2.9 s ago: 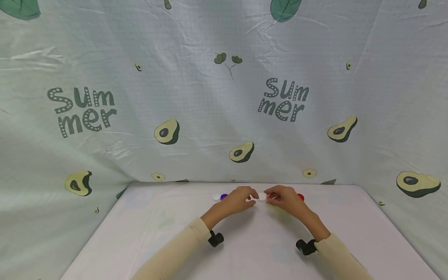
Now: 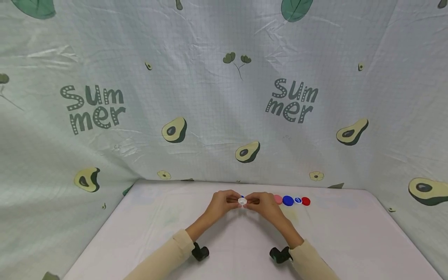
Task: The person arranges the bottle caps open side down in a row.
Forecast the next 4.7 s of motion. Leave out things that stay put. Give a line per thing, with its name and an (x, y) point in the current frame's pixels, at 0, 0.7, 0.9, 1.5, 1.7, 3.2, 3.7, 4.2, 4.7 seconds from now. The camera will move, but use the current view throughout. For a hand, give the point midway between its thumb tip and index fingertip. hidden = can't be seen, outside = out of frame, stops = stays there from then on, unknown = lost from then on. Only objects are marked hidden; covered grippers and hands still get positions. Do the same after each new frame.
white bottle cap with printed top: (242, 201) (243, 199) (246, 200) (252, 196) (255, 196) (271, 198) (271, 201) (269, 203) (267, 204)
left hand: (238, 201) (239, 198) (241, 199) (249, 196) (252, 196) (266, 198) (266, 201) (264, 203) (261, 204)
right hand: (241, 203) (242, 201) (243, 200) (251, 198) (253, 198) (269, 200) (270, 203) (269, 206) (267, 206)

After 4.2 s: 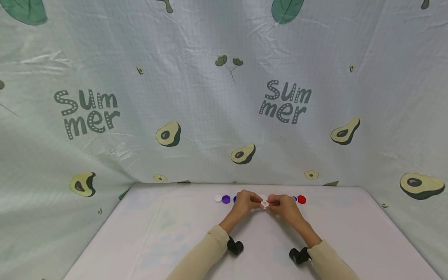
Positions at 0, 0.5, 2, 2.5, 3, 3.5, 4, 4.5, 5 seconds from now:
left hand: (260, 204) (257, 205) (230, 195) (231, 199) (232, 200) (233, 200) (231, 200) (233, 193) (234, 192)
right hand: (265, 206) (264, 207) (241, 200) (236, 200) (235, 201) (236, 199) (234, 200) (236, 194) (238, 193)

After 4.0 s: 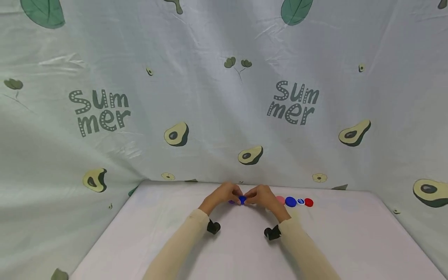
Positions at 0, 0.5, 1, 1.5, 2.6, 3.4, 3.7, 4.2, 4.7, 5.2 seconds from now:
small blue bottle cap: (242, 199) (244, 192) (246, 193) (247, 192) (256, 191) (263, 193) (267, 195) (273, 199) (276, 201) (281, 203)
left hand: (238, 200) (240, 193) (241, 192) (242, 192) (251, 191) (260, 192) (264, 196) (270, 199) (272, 201) (277, 203)
right hand: (241, 200) (243, 194) (245, 193) (246, 193) (255, 192) (260, 195) (265, 198) (272, 201) (275, 203) (280, 205)

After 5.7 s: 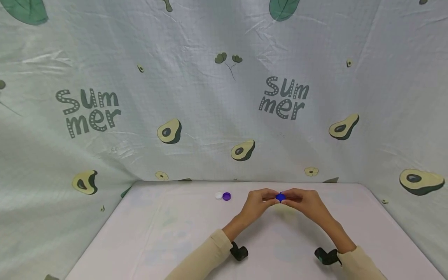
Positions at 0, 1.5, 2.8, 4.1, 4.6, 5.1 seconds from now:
left hand: (276, 198) (272, 196) (271, 203) (237, 192) (217, 192) (222, 195)
right hand: (279, 199) (275, 198) (274, 204) (259, 197) (233, 196) (227, 193)

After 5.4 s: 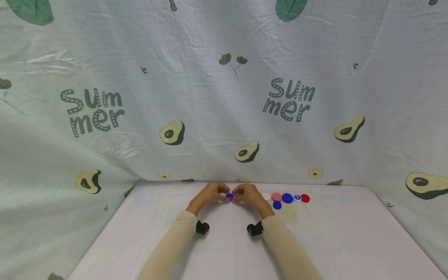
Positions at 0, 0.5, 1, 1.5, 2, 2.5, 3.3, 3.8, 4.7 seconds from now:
purple bottle cap: (230, 197) (230, 196) (231, 195) (234, 191) (238, 193) (244, 199) (258, 198) (265, 195) (279, 187)
left hand: (226, 196) (225, 196) (226, 197) (229, 192) (234, 194) (241, 199) (252, 198) (259, 195) (274, 188)
right hand: (230, 198) (229, 197) (229, 197) (232, 193) (237, 194) (244, 200) (258, 199) (265, 195) (278, 189)

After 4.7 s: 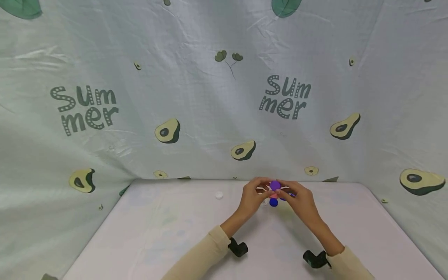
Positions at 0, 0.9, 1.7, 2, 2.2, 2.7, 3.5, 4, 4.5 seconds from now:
purple bottle cap: (275, 185) (284, 192) (287, 197) (287, 197) (286, 197) (286, 197) (285, 199) stops
left hand: (270, 187) (280, 193) (283, 197) (283, 198) (282, 198) (282, 197) (280, 199) stops
right hand: (275, 187) (283, 194) (287, 198) (287, 199) (286, 198) (284, 198) (284, 200) stops

